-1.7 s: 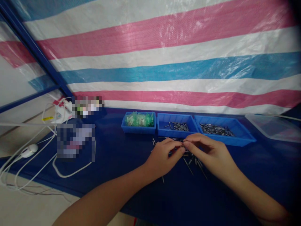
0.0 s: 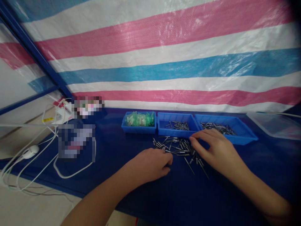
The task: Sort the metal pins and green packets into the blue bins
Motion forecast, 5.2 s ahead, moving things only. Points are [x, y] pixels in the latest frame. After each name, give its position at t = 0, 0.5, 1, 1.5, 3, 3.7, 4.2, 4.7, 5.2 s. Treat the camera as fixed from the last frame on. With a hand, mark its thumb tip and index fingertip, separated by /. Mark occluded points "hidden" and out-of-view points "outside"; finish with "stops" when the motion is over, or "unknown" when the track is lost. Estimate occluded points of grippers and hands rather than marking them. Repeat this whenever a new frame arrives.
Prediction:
metal pin: hidden hidden [165, 164] [179, 153] [209, 116] hidden hidden hidden hidden
left hand: [167, 171]/[169, 167] [163, 177]/[160, 170] [161, 166]/[167, 168] [182, 159]/[181, 155] [184, 158]/[182, 149] [178, 153]/[175, 152] [179, 148]/[176, 148] [181, 143]/[180, 143] [180, 143]/[180, 141]
right hand: [191, 141]/[192, 142] [188, 144]/[187, 146] [186, 147]/[185, 150] [181, 154]/[179, 157] [219, 125]/[219, 127] [204, 132]/[203, 133] [186, 146]/[183, 146] [183, 150]/[181, 152] [186, 146]/[185, 146]

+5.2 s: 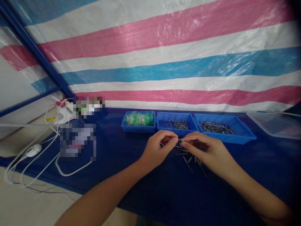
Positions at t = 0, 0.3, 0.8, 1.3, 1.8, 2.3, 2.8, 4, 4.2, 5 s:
metal pin: hidden hidden hidden hidden hidden hidden [179, 140] [193, 122] [210, 116] hidden
left hand: [177, 140]/[177, 139] [180, 145]/[180, 144] [171, 149]/[168, 144] [163, 159]/[163, 145] [165, 150]/[166, 148] [169, 145]/[170, 146] [178, 143]/[176, 144] [180, 152]/[176, 142] [176, 157]/[174, 149] [173, 154]/[171, 151]
right hand: [182, 144]/[182, 144] [189, 140]/[191, 147] [217, 121]/[220, 123] [186, 157]/[181, 148] [183, 155]/[180, 155] [182, 154]/[179, 154] [183, 145]/[181, 149] [204, 131]/[202, 132] [219, 123]/[220, 125] [191, 138]/[191, 138]

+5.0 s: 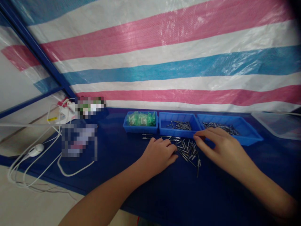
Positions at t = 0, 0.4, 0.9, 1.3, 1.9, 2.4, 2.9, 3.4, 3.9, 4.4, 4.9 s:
metal pin: hidden hidden hidden hidden hidden hidden hidden [183, 142] [187, 143] [187, 146] [187, 147]
left hand: [177, 156]/[175, 153] [175, 151]/[176, 148] [180, 145]/[184, 141] [189, 152]/[188, 152] [188, 150]/[183, 143] [178, 162]/[178, 158] [184, 149]/[186, 149] [179, 140]/[181, 138] [190, 150]/[191, 151] [193, 154]/[189, 153] [186, 145]/[180, 146]
right hand: [196, 139]/[195, 139] [191, 143]/[190, 142] [188, 143]/[187, 144] [186, 147]/[186, 147] [194, 143]/[191, 144] [214, 128]/[215, 121] [185, 153]/[180, 149] [188, 146]/[186, 147] [190, 145]/[189, 145] [190, 147]/[188, 147] [188, 150]/[186, 152]

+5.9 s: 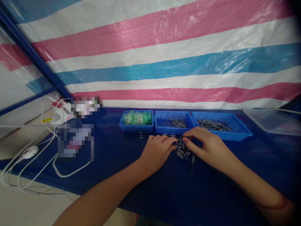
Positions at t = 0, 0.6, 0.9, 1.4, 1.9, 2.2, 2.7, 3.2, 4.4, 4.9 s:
metal pin: hidden [177, 142] [179, 143] [190, 124] hidden hidden hidden hidden hidden hidden
metal pin: hidden hidden hidden hidden hidden hidden hidden hidden [159, 167] [176, 171]
left hand: [176, 149]/[178, 143] [183, 147]/[181, 148] [184, 149]/[180, 148] [172, 144]/[169, 138] [163, 144]/[162, 140] [166, 145]/[164, 143] [168, 147]/[165, 146] [171, 149]/[168, 146] [173, 141]/[174, 139] [174, 140]/[175, 139]
right hand: [185, 139]/[184, 140] [179, 143]/[178, 144] [182, 143]/[178, 143] [198, 128]/[196, 131] [203, 125]/[203, 122] [186, 137]/[184, 137] [179, 144]/[177, 145] [178, 147]/[176, 149] [180, 141]/[179, 143] [176, 144]/[172, 145]

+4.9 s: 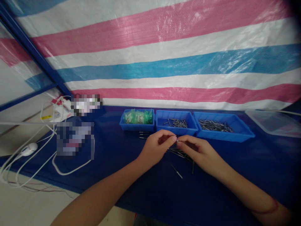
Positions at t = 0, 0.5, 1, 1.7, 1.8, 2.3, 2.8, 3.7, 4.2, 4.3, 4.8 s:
metal pin: [177, 140] [181, 137] [208, 118] hidden hidden hidden hidden hidden hidden hidden hidden
metal pin: hidden hidden hidden hidden hidden [178, 145] [179, 140] [187, 132] hidden hidden hidden
left hand: [176, 139]/[176, 139] [175, 139]/[176, 139] [183, 163]/[180, 150] [177, 155]/[177, 151] [177, 154]/[178, 150] [178, 144]/[177, 135] [179, 143]/[176, 139] [181, 148]/[180, 137] [177, 154]/[177, 153] [177, 153]/[176, 152] [177, 145]/[180, 140]
right hand: [178, 144]/[173, 144] [182, 141]/[181, 140] [215, 120]/[214, 123] [194, 133]/[192, 134] [191, 136]/[190, 136] [181, 149]/[177, 152] [180, 147]/[176, 151] [197, 133]/[198, 136] [215, 123]/[216, 122] [211, 124]/[210, 123] [181, 149]/[178, 150]

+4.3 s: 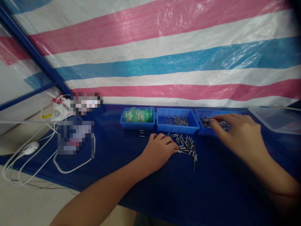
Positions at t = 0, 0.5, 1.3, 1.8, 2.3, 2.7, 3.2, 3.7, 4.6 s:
metal pin: hidden [179, 143] [179, 139] [185, 136] hidden hidden hidden hidden hidden
metal pin: hidden hidden hidden hidden hidden hidden [180, 143] [181, 140] [211, 112]
left hand: [177, 151]/[176, 151] [178, 143]/[181, 138] [178, 138]/[177, 138] [178, 138]/[178, 137] [180, 152]/[178, 145] [177, 151]/[175, 150] [179, 142]/[178, 142] [182, 146]/[183, 141] [177, 152]/[176, 147]
right hand: [213, 122]/[213, 121] [182, 147]/[179, 148] [181, 142]/[176, 143] [186, 140]/[186, 141] [220, 118]/[222, 119] [198, 134]/[195, 135] [184, 146]/[180, 148] [184, 140]/[182, 140] [220, 119]/[220, 122]

